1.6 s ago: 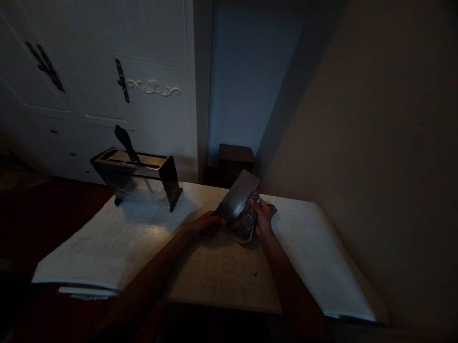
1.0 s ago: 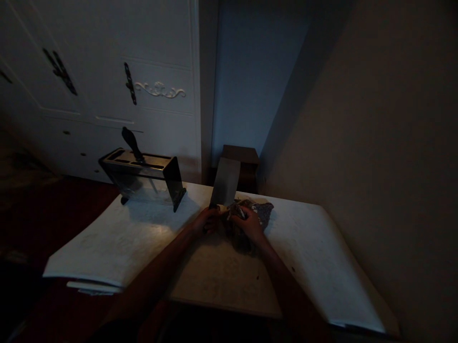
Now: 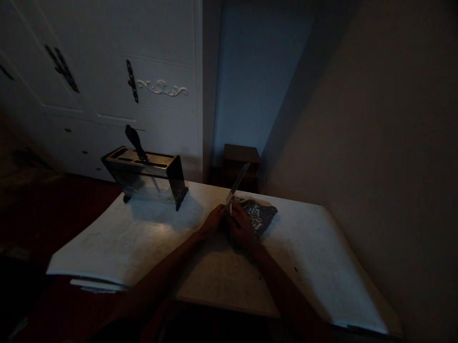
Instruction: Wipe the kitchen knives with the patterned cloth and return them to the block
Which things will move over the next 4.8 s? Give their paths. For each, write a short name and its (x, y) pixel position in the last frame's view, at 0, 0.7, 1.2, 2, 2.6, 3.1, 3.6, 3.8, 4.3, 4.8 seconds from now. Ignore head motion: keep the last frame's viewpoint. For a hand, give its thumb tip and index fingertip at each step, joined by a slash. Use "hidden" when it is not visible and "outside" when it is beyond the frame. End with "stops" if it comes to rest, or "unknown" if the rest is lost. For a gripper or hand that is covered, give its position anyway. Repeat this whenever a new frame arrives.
steel cleaver with black handle: (235, 189) (239, 187) (243, 186) (253, 190) (256, 185) (257, 188) (257, 188) (257, 188) (259, 189) (251, 195)
dark patterned cloth: (255, 218) (244, 223) (242, 223) (233, 219) (237, 216) (236, 216) (240, 220) (238, 221) (236, 219) (234, 225)
left hand: (227, 208)/(228, 213) (230, 212)/(228, 213) (232, 214)/(231, 207) (222, 213)/(223, 204) (236, 220)/(234, 207) (239, 223)/(243, 219) (238, 220)/(240, 209) (238, 220)/(234, 203) (238, 227)/(237, 214) (232, 226)/(234, 215)
right hand: (229, 217)/(227, 208) (247, 205)/(244, 201) (234, 215)/(231, 209) (242, 203)/(242, 203) (252, 199)/(248, 201) (251, 199)/(248, 201) unknown

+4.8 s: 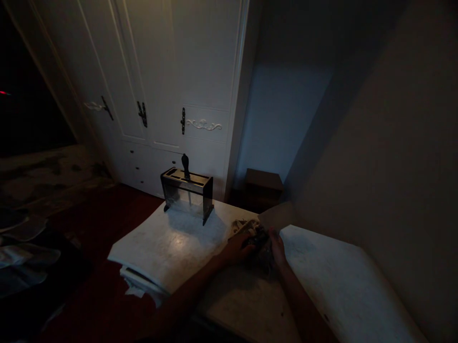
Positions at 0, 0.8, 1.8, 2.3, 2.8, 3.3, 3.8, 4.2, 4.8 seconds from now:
steel cleaver with black handle: (274, 219) (246, 231) (159, 200) (174, 158) (187, 158) (190, 158) stops
dark patterned cloth: (256, 247) (251, 258) (246, 253) (247, 255) (247, 254) stops
left hand: (255, 247)/(256, 237) (221, 248)/(219, 241) (148, 138)/(141, 154) (181, 105)/(167, 113) (194, 108)/(182, 113) (199, 108)/(186, 113) (204, 112)/(190, 115) stops

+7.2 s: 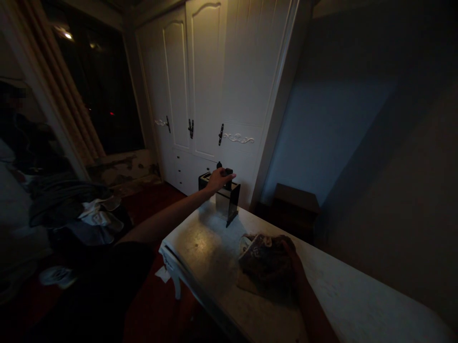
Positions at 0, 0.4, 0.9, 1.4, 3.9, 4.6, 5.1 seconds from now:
steel cleaver with black handle: (225, 193) (228, 183) stops
dark patterned cloth: (266, 261) (266, 261) (266, 261) (265, 260) (282, 267) (291, 269) (295, 271)
honing steel with black handle: (219, 167) (219, 167) (220, 178) (223, 158) (304, 246) (285, 238) (287, 238)
left hand: (237, 176)/(229, 176) (222, 168)/(219, 164) (222, 171)/(219, 170) (221, 150)/(218, 148) (284, 248)/(282, 252) (267, 241)/(270, 240) (271, 239)/(271, 241)
right hand: (282, 242)/(279, 241) (282, 242)/(279, 241) (282, 241)/(278, 241) (282, 241)/(277, 241) (307, 240)/(305, 248) (328, 247)/(331, 262) (337, 253)/(342, 267)

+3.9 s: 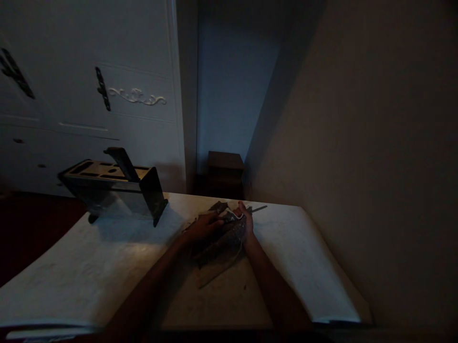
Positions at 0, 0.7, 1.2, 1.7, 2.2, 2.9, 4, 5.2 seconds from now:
dark patterned cloth: (223, 238) (231, 234) (234, 233) (234, 231) (226, 235) (225, 239) stops
honing steel with black handle: (238, 215) (221, 216) (222, 215) (220, 212) (236, 208) (236, 206) (232, 210) (229, 194)
left hand: (222, 221)/(221, 224) (206, 220)/(209, 218) (209, 217)/(210, 218) (207, 214)/(210, 210) (214, 218)/(218, 212) (214, 213)/(213, 216) (209, 218)/(213, 213) (213, 212)/(213, 212)
right hand: (239, 203)/(239, 211) (254, 202)/(257, 212) (260, 204)/(263, 211) (266, 204)/(265, 209) (235, 205)/(229, 208) (224, 215)/(223, 209) (226, 214)/(225, 211) (238, 203)/(224, 211)

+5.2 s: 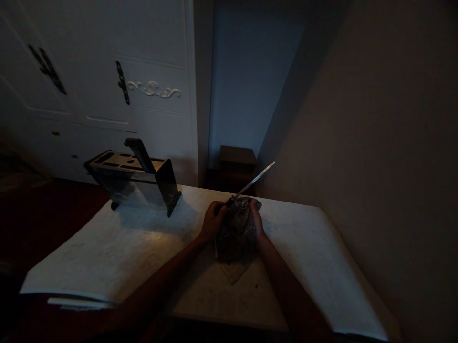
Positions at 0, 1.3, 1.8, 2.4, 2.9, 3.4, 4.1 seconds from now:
honing steel with black handle: (243, 190) (262, 199) (261, 198) (261, 202) (265, 205) (264, 211) (256, 213)
left hand: (225, 207)/(225, 206) (220, 205)/(220, 201) (240, 229)/(240, 212) (243, 237)/(238, 210) (239, 229)/(234, 208) (235, 221)/(234, 209) (225, 213)/(220, 207)
right hand: (251, 199)/(236, 206) (246, 205)/(247, 205) (244, 203)/(245, 214) (237, 211)/(239, 214) (238, 210)/(239, 211) (237, 211)/(239, 208) (237, 212)/(236, 205)

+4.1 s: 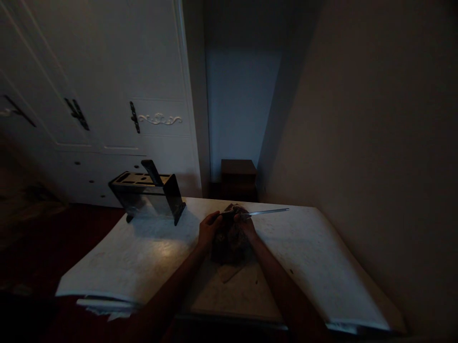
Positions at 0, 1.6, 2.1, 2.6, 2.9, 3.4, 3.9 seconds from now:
honing steel with black handle: (252, 214) (75, 143) (102, 131) (115, 137) (115, 137) (116, 136) (120, 140)
left hand: (224, 216)/(220, 212) (16, 87)/(8, 66) (73, 82)/(73, 67) (98, 98)/(97, 83) (97, 97)/(97, 83) (98, 94)/(101, 81) (103, 99)/(107, 87)

